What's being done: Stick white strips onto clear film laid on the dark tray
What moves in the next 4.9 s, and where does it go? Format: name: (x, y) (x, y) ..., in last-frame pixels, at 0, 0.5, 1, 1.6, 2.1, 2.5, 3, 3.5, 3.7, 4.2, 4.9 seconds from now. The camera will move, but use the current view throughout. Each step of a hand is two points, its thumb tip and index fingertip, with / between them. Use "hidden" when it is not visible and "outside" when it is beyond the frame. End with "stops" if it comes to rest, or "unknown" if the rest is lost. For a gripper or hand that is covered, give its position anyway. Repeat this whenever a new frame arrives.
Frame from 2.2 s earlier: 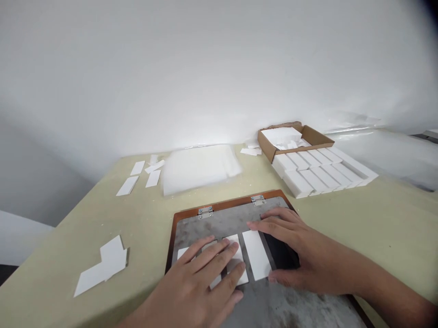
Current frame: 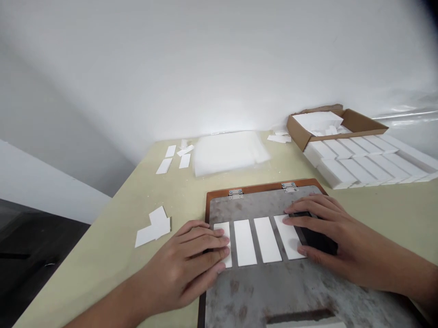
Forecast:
white rectangular strip: (152, 233) (152, 233) (146, 237) (191, 243) (334, 260) (323, 240) (316, 231) stops
left hand: (217, 260)/(236, 256) (216, 259)/(231, 251) (150, 243)/(164, 208) (184, 246)/(219, 204) (321, 293)/(362, 251) (320, 260)/(329, 224) (317, 249)/(316, 218) (318, 247)/(326, 228) (318, 246)/(324, 226) (317, 247)/(319, 243) (320, 261)/(320, 244)
right hand: (301, 248)/(281, 222) (302, 246)/(281, 218) (301, 238)/(286, 217) (316, 219)/(302, 202) (334, 192)/(313, 181) (334, 194)/(315, 182) (330, 192)/(314, 182) (329, 193)/(313, 183) (328, 194)/(313, 184) (326, 195)/(312, 184) (323, 248)/(308, 216)

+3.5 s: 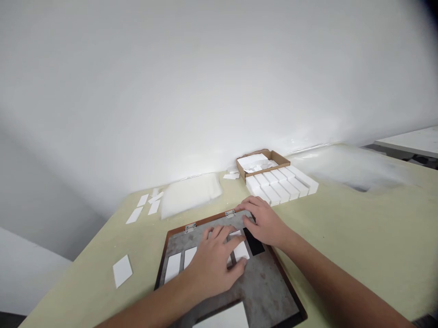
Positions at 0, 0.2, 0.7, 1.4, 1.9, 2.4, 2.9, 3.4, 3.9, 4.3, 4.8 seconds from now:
left hand: (242, 259)/(248, 243) (242, 259)/(247, 242) (240, 258)/(243, 256) (239, 268)/(244, 256) (235, 278)/(244, 270) (234, 275)/(246, 269) (232, 263)/(233, 247) (233, 261)/(233, 249) (232, 257)/(235, 246) (234, 257)/(235, 247) (236, 256)/(239, 252)
right hand: (246, 216)/(236, 211) (246, 217)/(236, 212) (246, 218)/(235, 212) (246, 259)/(237, 236) (247, 264)/(238, 238) (248, 263)/(234, 233) (248, 264)/(235, 232) (249, 263)/(237, 235) (249, 258)/(239, 238) (249, 257)/(241, 239) (248, 251)/(239, 235)

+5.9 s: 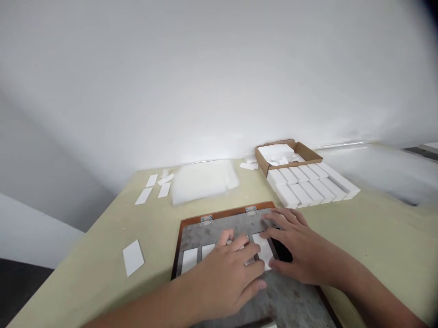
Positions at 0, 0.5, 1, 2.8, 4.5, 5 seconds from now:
hinged slotted metal plate: (250, 282) (250, 282) (250, 282) (224, 210) (209, 182) (209, 182)
left hand: (267, 288)/(262, 274) (176, 284)/(191, 272) (184, 274)/(192, 273) (173, 169)/(182, 160) (175, 305)/(186, 276) unknown
right hand: (276, 262)/(263, 240) (259, 261)/(250, 238) (259, 271)/(246, 247) (226, 185)/(242, 181) (215, 321)/(218, 285) unknown

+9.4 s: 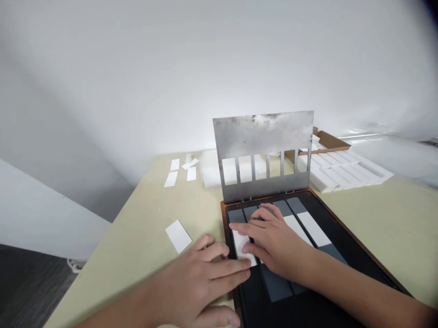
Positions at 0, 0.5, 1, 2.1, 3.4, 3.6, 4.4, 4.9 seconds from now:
left hand: (244, 325)/(253, 274) (245, 298)/(254, 260) (234, 302)/(250, 258) (233, 291)/(247, 261) (263, 265)/(255, 256) (269, 285)/(267, 254) unknown
right hand: (246, 245)/(231, 229) (247, 236)/(229, 227) (246, 239)/(238, 219) (252, 241)/(242, 244) (269, 243)/(265, 243) (269, 251)/(267, 244) (266, 249)/(257, 230) (267, 247)/(255, 223)

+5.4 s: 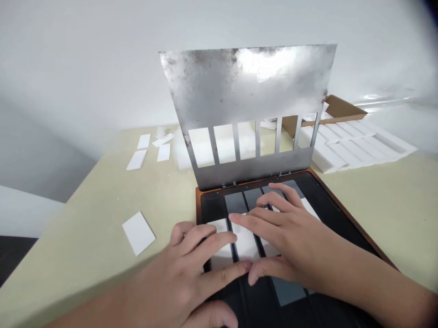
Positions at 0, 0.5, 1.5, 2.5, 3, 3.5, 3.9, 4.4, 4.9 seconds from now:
left hand: (240, 323)/(248, 264) (234, 302)/(247, 250) outside/(249, 292) (227, 325)/(244, 269) (229, 292)/(245, 257) (227, 282)/(243, 242) (236, 319)/(248, 270) (224, 278)/(243, 250) (224, 278)/(240, 244)
right hand: (247, 283)/(234, 220) (240, 272)/(232, 220) (241, 242)/(230, 225) (251, 234)/(232, 225) (240, 266)/(229, 224) (246, 238)/(228, 226) (262, 239)/(229, 226) (261, 250)/(229, 229) (245, 239)/(229, 226)

